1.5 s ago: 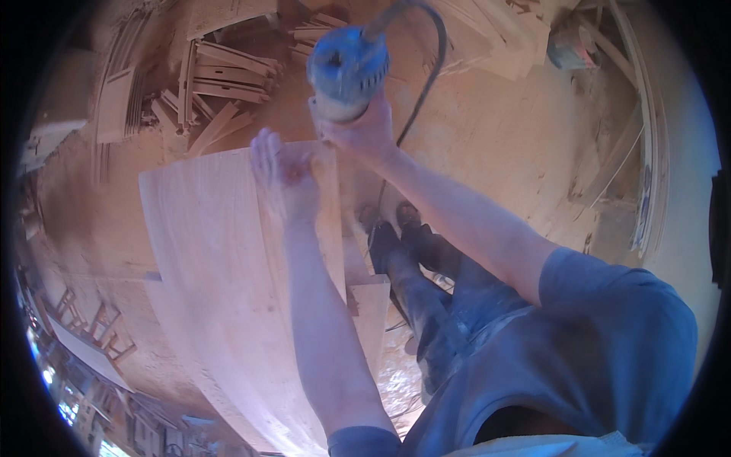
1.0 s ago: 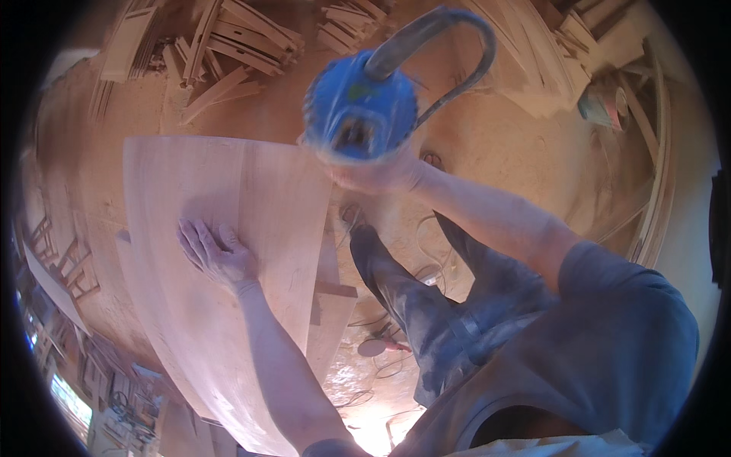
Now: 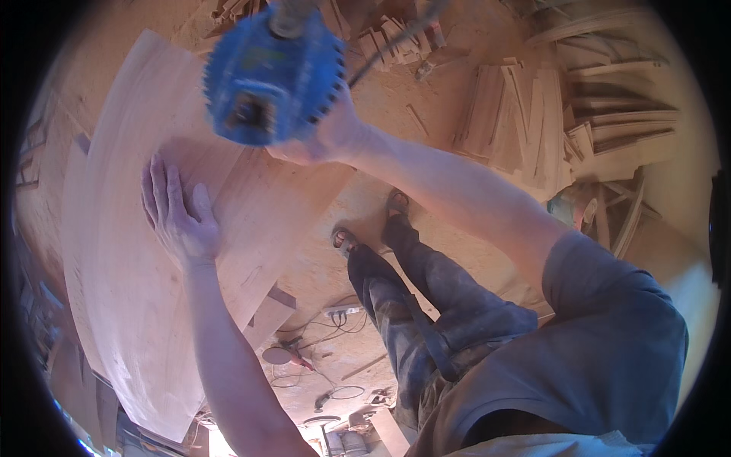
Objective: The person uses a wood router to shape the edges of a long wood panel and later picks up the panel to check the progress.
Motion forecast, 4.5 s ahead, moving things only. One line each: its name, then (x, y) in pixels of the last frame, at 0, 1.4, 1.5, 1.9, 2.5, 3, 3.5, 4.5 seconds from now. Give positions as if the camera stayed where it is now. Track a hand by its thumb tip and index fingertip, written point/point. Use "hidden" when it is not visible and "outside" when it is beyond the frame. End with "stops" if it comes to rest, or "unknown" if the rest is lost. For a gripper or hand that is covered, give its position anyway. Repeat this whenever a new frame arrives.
blue corded wood router: (275, 78) (255, 54) (255, 53) (193, 3) (133, 2) outside (539, 13) outside
left hand: (197, 183)/(174, 164) (211, 188)/(183, 163) (213, 188)/(184, 162) (219, 193)/(190, 163) (212, 195)/(183, 170) (191, 190)/(166, 181) (383, 47)/(307, 36) (296, 296)/(297, 357)
right hand: (268, 138)/(269, 79) (224, 64)/(229, 36) (229, 43)/(234, 45) (164, 61)/(177, 9) (134, 29)/outside (325, 4)/outside (537, 39)/outside outside

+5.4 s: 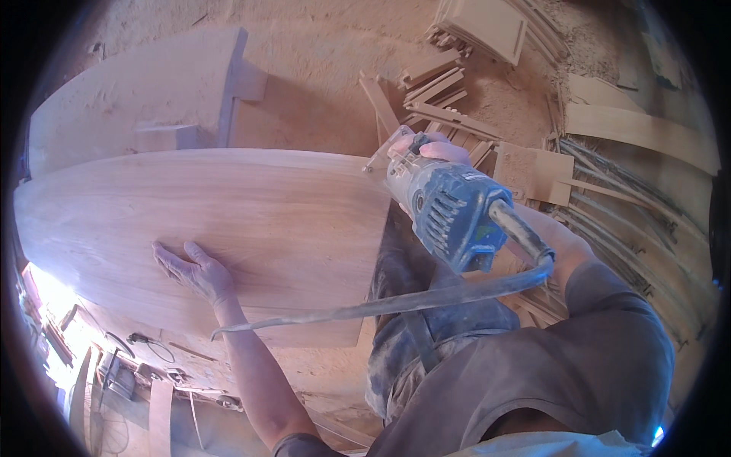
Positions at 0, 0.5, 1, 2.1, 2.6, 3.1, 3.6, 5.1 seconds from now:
blue corded wood router: (443, 203) (412, 189) (274, 168) (106, 141) (145, 177) (83, 177) (87, 196) (28, 199)
left hand: (186, 243)/(155, 246) (192, 243)/(159, 247) (204, 241)/(162, 240) (203, 241)/(170, 252) (204, 270)/(184, 285) (192, 268)/(171, 283) (200, 274)/(178, 288) (49, 181)/(42, 195)
right hand: (405, 184)/(407, 162) (384, 187)/(374, 141) (265, 176)/(243, 138) (124, 182)/(105, 174) (156, 185)/(122, 159) (96, 192)/(72, 181) (100, 194)/(67, 181) unknown

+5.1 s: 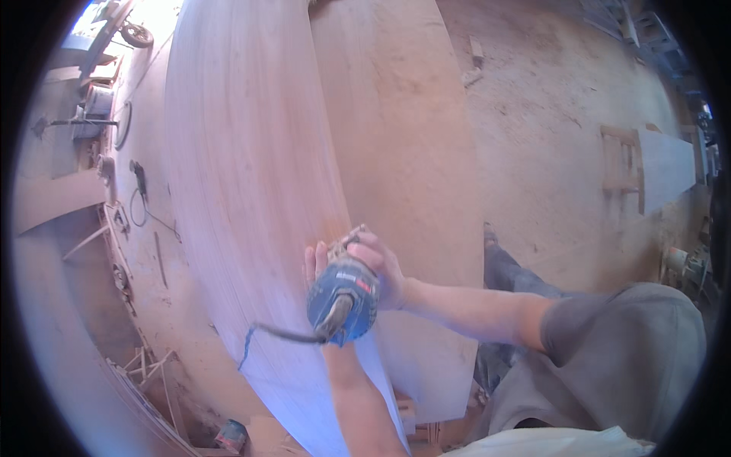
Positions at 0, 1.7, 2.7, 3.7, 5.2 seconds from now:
blue corded wood router: (344, 295) outside outside outside outside
left hand: (359, 273)/(332, 250) outside outside outside outside
right hand: (336, 290)/(351, 253) outside outside outside outside

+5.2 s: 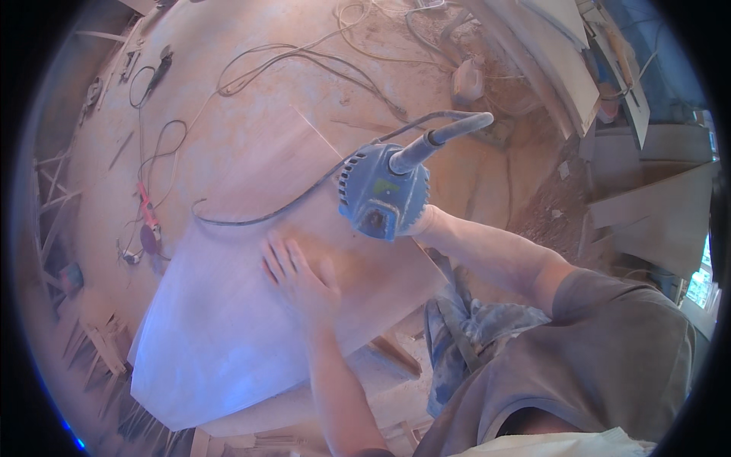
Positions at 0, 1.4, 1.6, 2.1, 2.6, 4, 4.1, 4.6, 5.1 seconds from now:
blue corded wood router: (384, 192) (366, 39) (412, 68) (440, 92) (356, 72) (515, 183) (527, 205) (529, 222) (541, 222)
long wood panel: (268, 291) (266, 276) (276, 279) (278, 279) (255, 260) (314, 277) (316, 276) (290, 282) (264, 291)
left hand: (324, 261)/(289, 241) (255, 193)/(236, 182) (251, 196)/(233, 185) (235, 172)/(240, 191) (246, 170)/(253, 182) (295, 173)/(276, 157) (364, 222)/(339, 188) (414, 269)/(391, 233) (526, 193)/(529, 181)
right hand: (356, 228)/(368, 155) (351, 79)/(375, 57) (398, 105)/(418, 86) (415, 121)/(429, 112) (339, 90)/(343, 97) (489, 200)/(492, 185) (500, 217)/(503, 203) (505, 242)/(506, 229) (508, 263)/(512, 228)

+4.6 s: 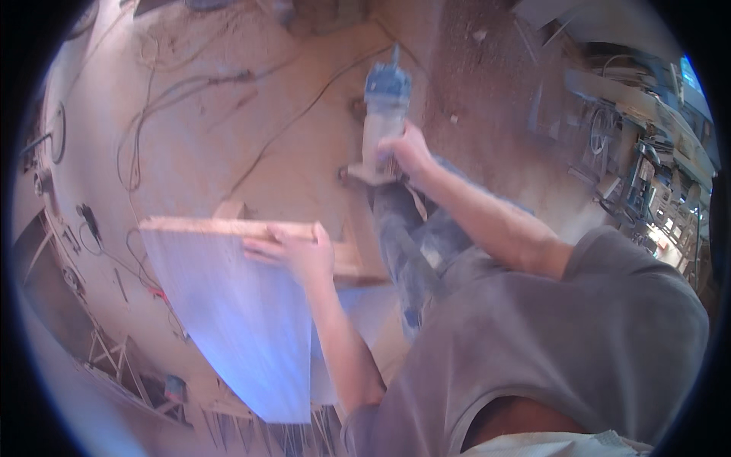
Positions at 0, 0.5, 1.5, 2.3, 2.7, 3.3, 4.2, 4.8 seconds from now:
blue corded wood router: (385, 114) (361, 137) (313, 210) (234, 86) (230, 63) (239, 62) hidden hidden
long wood panel: (246, 303) (247, 310) (247, 310) (251, 308) (256, 296) (245, 297) (269, 312) (234, 321)
left hand: (314, 230)/(266, 227) (316, 124)/(323, 97) (275, 214)/(255, 202) (161, 251)/(164, 249) (159, 250)/(173, 250) (156, 249)/(159, 251) (336, 261)/(330, 243) (296, 265)/(294, 247)
right hand: (376, 150)/(380, 127) (377, 184)/(367, 137) (340, 236)/(324, 187) (254, 103)/(258, 96) (247, 73)/(252, 66) (251, 86)/(248, 78) (162, 179)/(171, 178) (81, 257)/(91, 257)

